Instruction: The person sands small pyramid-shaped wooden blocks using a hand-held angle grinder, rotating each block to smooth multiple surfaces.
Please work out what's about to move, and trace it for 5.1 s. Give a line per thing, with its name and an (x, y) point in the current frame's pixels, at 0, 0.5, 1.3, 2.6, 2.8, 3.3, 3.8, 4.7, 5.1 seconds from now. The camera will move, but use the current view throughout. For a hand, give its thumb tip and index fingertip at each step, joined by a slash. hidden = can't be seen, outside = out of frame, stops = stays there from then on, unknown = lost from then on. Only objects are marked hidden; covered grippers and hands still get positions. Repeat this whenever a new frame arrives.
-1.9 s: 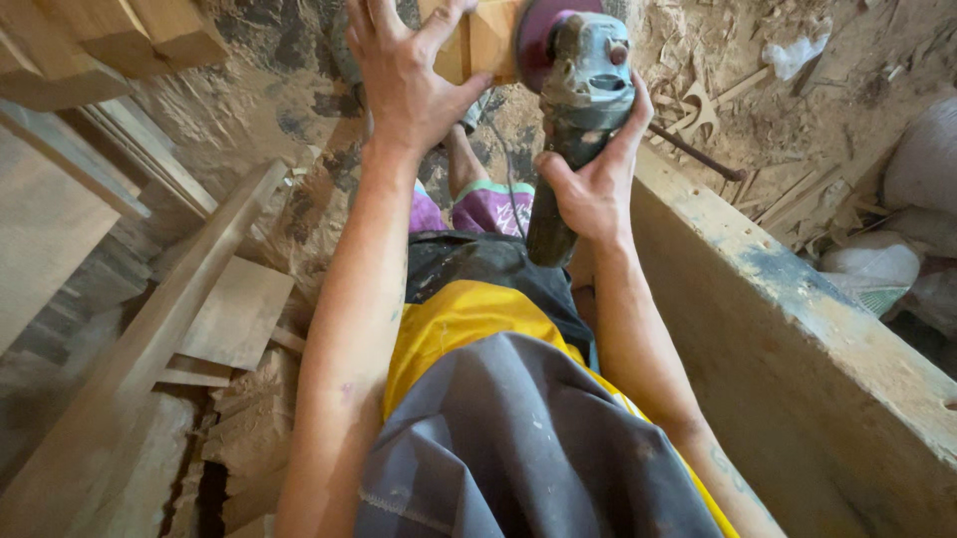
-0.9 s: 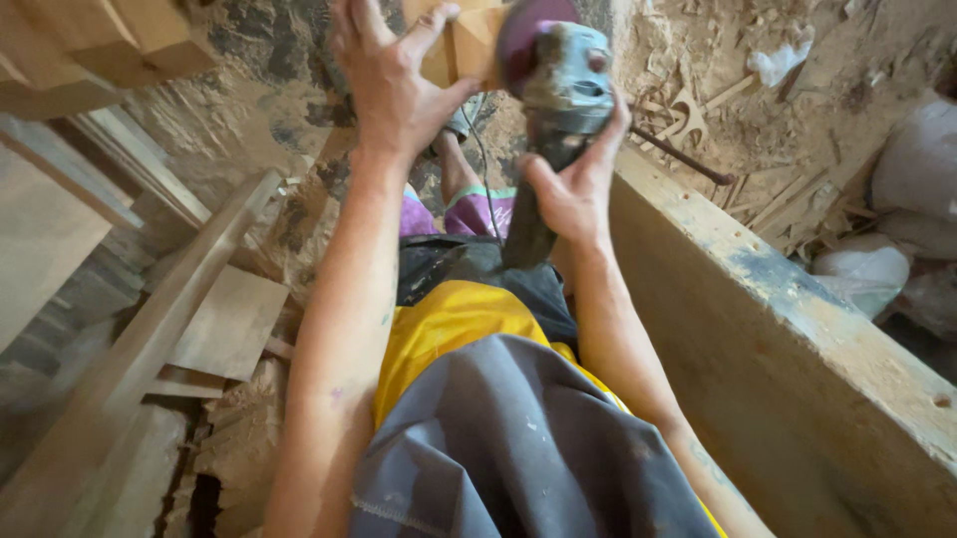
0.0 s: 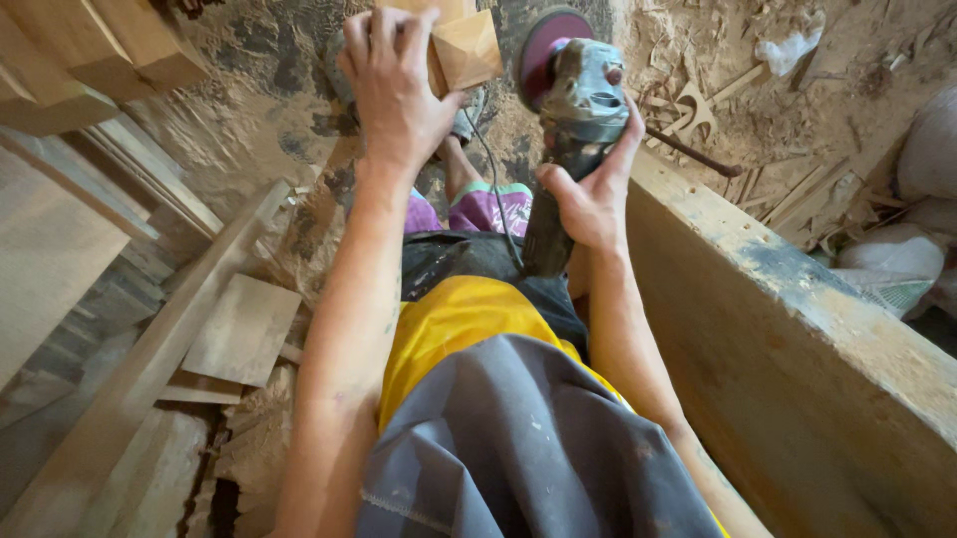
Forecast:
angle grinder with purple sanding disc: (577, 127) (550, 118) (558, 127) (580, 129) (575, 129) (545, 123) (555, 122) (571, 130) (550, 122)
left hand: (459, 91)/(433, 22) (448, 84)/(436, 28) (453, 87)/(439, 25) (468, 77)/(415, 35) (455, 84)/(423, 7) (454, 80)/(435, 22) (454, 82)/(440, 28) (457, 76)/(429, 18) (453, 80)/(441, 7)
right hand: (548, 170)/(626, 92) (524, 164)/(596, 74) (532, 166)/(607, 84) (549, 162)/(625, 95) (544, 163)/(621, 89) (523, 162)/(593, 77) (532, 160)/(606, 74) (544, 166)/(620, 89) (526, 161)/(597, 78)

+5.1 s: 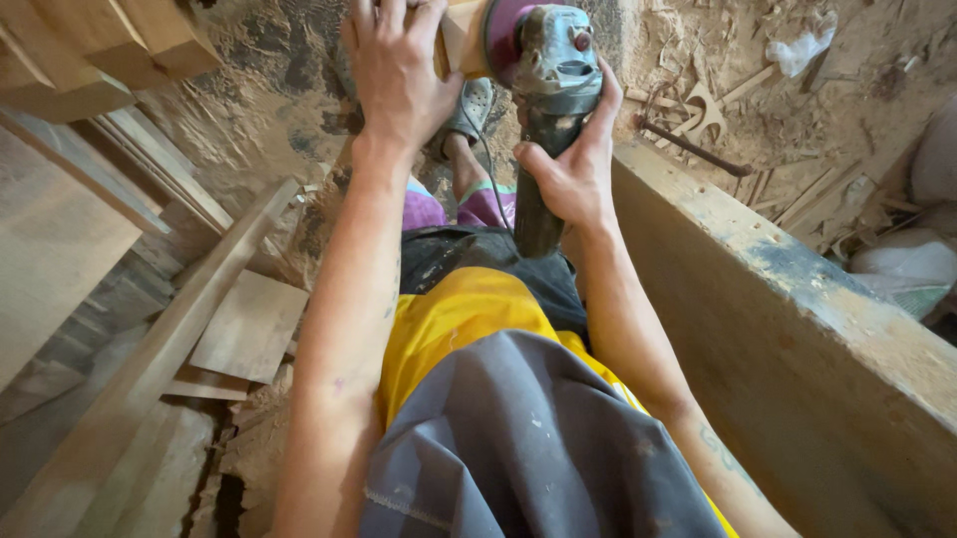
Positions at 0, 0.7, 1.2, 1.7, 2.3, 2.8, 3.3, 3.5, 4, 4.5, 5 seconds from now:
angle grinder with purple sanding disc: (553, 105) (555, 101) (552, 115) (572, 116) (569, 122) (549, 108) (578, 112) (581, 110) (572, 135) (565, 135) (562, 114)
left hand: (456, 64)/outside (459, 53)/(450, 1) (455, 63)/(445, 5) (463, 71)/(432, 2) (448, 66)/outside (454, 68)/outside (476, 68)/(422, 25) (470, 76)/(425, 29) (465, 74)/(443, 2) (460, 76)/(449, 10) (450, 73)/(447, 21)
right hand: (529, 145)/(602, 59) (533, 143)/(609, 60) (529, 156)/(606, 77) (544, 149)/(621, 80) (540, 155)/(618, 84) (522, 146)/(597, 63) (549, 143)/(621, 73) (552, 142)/(623, 73) (584, 149)/(570, 113) (577, 142)/(554, 119) (572, 117)/(548, 95)

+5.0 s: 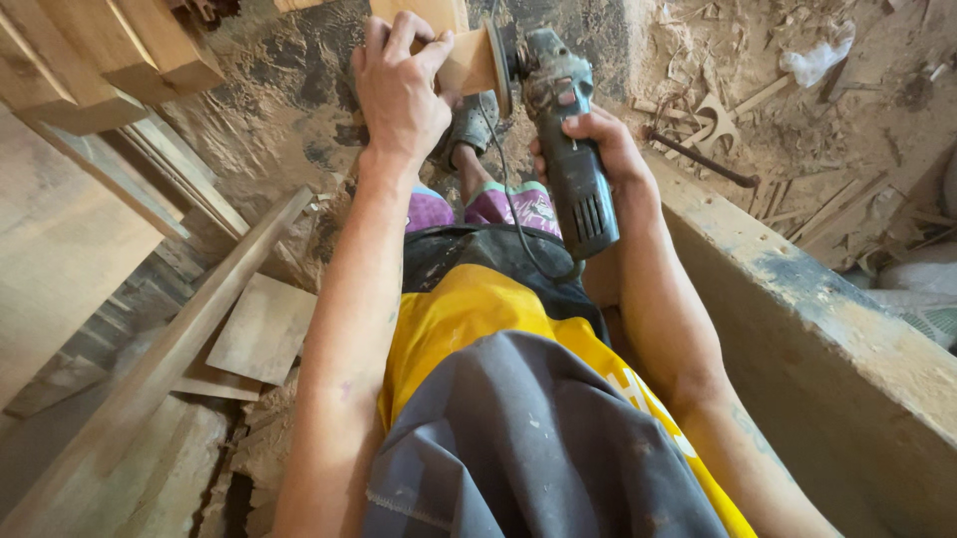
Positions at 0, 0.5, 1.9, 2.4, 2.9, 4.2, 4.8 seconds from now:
angle grinder with purple sanding disc: (564, 123) (561, 118) (565, 144) (559, 121) (560, 138) (567, 140) (568, 121)
left hand: (454, 85)/(449, 36) (454, 88)/(449, 39) (464, 88)/(442, 10) (448, 86)/(443, 26) (450, 88)/(444, 27) (460, 83)/(456, 36) (447, 76)/(454, 36)
right hand: (572, 125)/(550, 104) (572, 126)/(550, 107) (575, 146)/(546, 144) (570, 123)/(538, 125) (566, 140)/(540, 143) (576, 141)/(546, 139) (575, 121)/(546, 121)

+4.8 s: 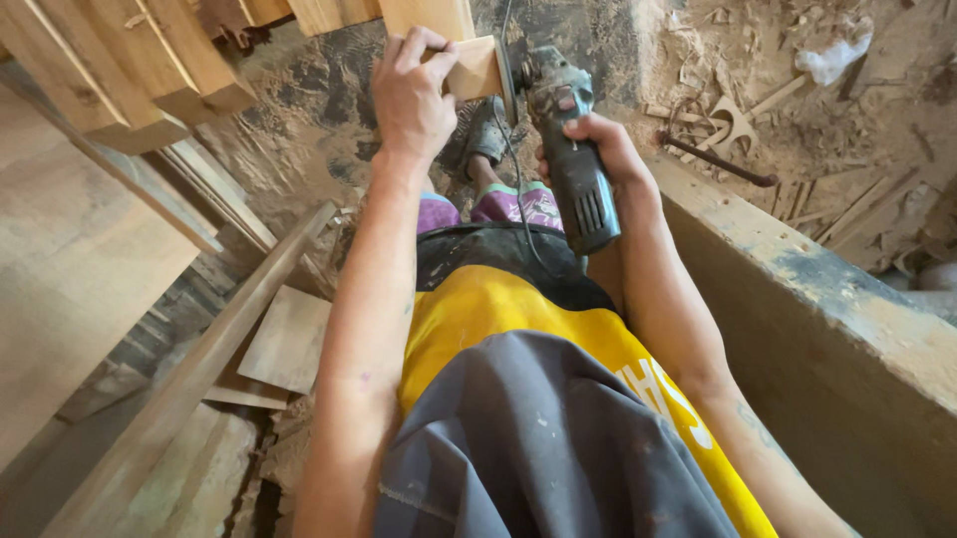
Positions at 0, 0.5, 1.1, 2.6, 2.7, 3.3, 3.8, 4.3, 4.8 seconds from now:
angle grinder with purple sanding disc: (565, 127) (565, 152) (564, 146) (584, 131) (569, 129) (571, 119) (572, 119) (604, 126) (559, 130)
left hand: (448, 90)/(452, 53) (469, 99)/(434, 61) (461, 96)/(454, 39) (477, 93)/(453, 36) (478, 93)/(457, 31) (481, 100)/(466, 37) (481, 103)/(459, 46) (484, 120)/(443, 56) (469, 99)/(450, 56)
right hand: (572, 126)/(546, 128) (571, 156)/(556, 147) (573, 146)/(548, 148) (558, 165)/(625, 101) (547, 163)/(612, 93) (547, 153)/(607, 86) (549, 153)/(612, 91) (580, 153)/(640, 101) (535, 162)/(595, 96)

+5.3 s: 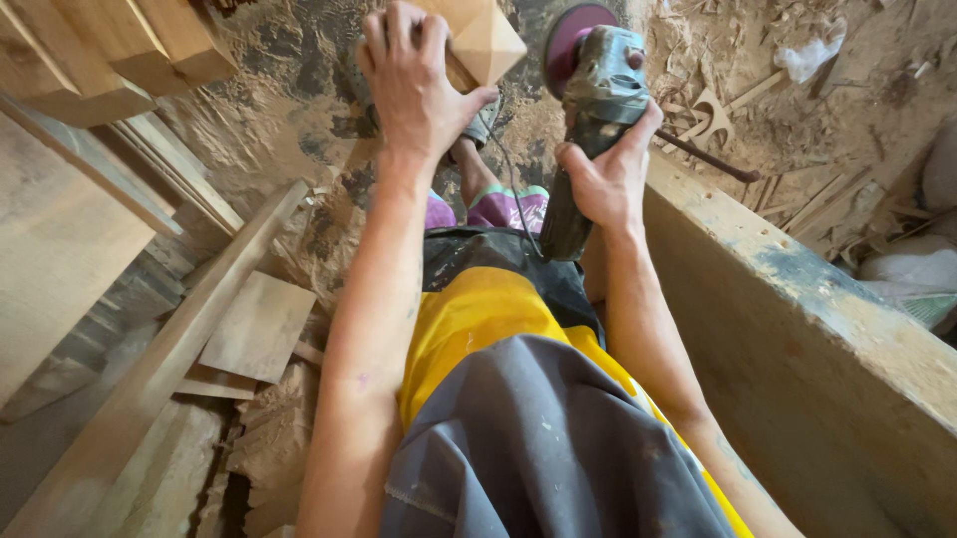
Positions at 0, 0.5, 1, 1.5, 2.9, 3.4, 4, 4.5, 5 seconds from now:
angle grinder with purple sanding disc: (598, 117) (599, 118) (575, 108) (590, 112) (669, 119) (685, 122) (680, 186) (687, 193) (711, 215)
pale pyramid-shaped wooden block: (487, 46) (491, 47) (491, 41) (500, 42) (472, 135) hidden hidden hidden hidden
left hand: (495, 88)/(444, 38) (469, 78)/outside (484, 76)/outside (493, 84)/(469, 6) (462, 141)/(477, 83) outside outside outside outside
right hand: (571, 145)/(642, 92) (565, 150)/(632, 95) (545, 143)/(618, 79) (560, 143)/(632, 89) (658, 118)/(703, 104) (683, 114)/(724, 108) (673, 183)/(683, 176) (666, 209)/(669, 179) (675, 246)/(687, 202)

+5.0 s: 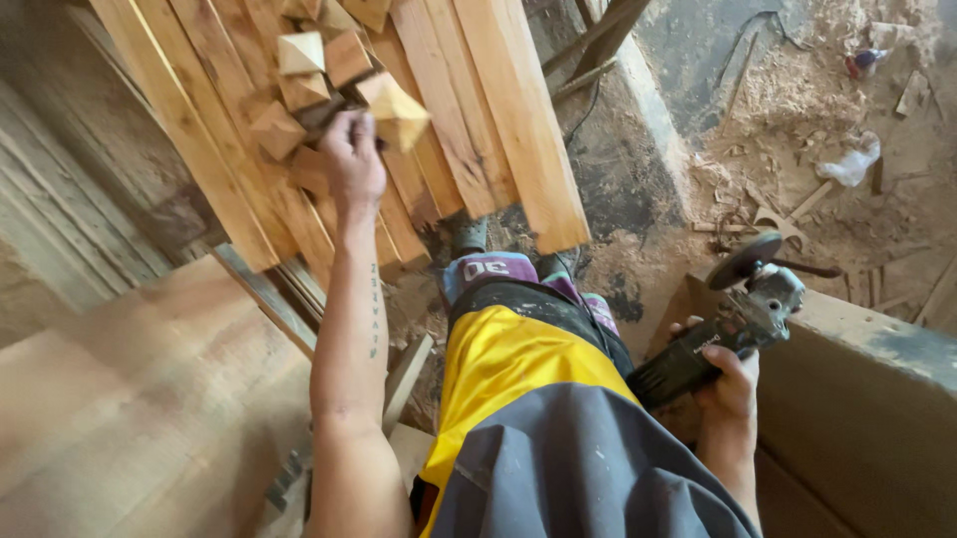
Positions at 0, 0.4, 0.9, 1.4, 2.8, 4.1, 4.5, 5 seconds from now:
angle grinder with purple sanding disc: (733, 321) (729, 290) (669, 257) (618, 238) (620, 238) (634, 241) (624, 244) (629, 249)
yellowish pyramid-shaped wooden block: (396, 114) (552, 208) (549, 207) (546, 198) (563, 203) (557, 206) (565, 206) (569, 201)
left hand: (366, 113)/(374, 116) (517, 185)/(517, 181) (540, 235)/(512, 196) (553, 237)/(539, 197) (553, 237)/(540, 199) (530, 226)/(540, 191) (555, 234)/(543, 205) (553, 232)/(542, 202)
right hand: (712, 349)/(712, 316) (718, 326)/(706, 294) (651, 294)/(657, 260) (605, 267)/(644, 208) (605, 259)/(646, 207) (619, 267)/(659, 217) (610, 269)/(649, 215) (616, 270)/(655, 221)

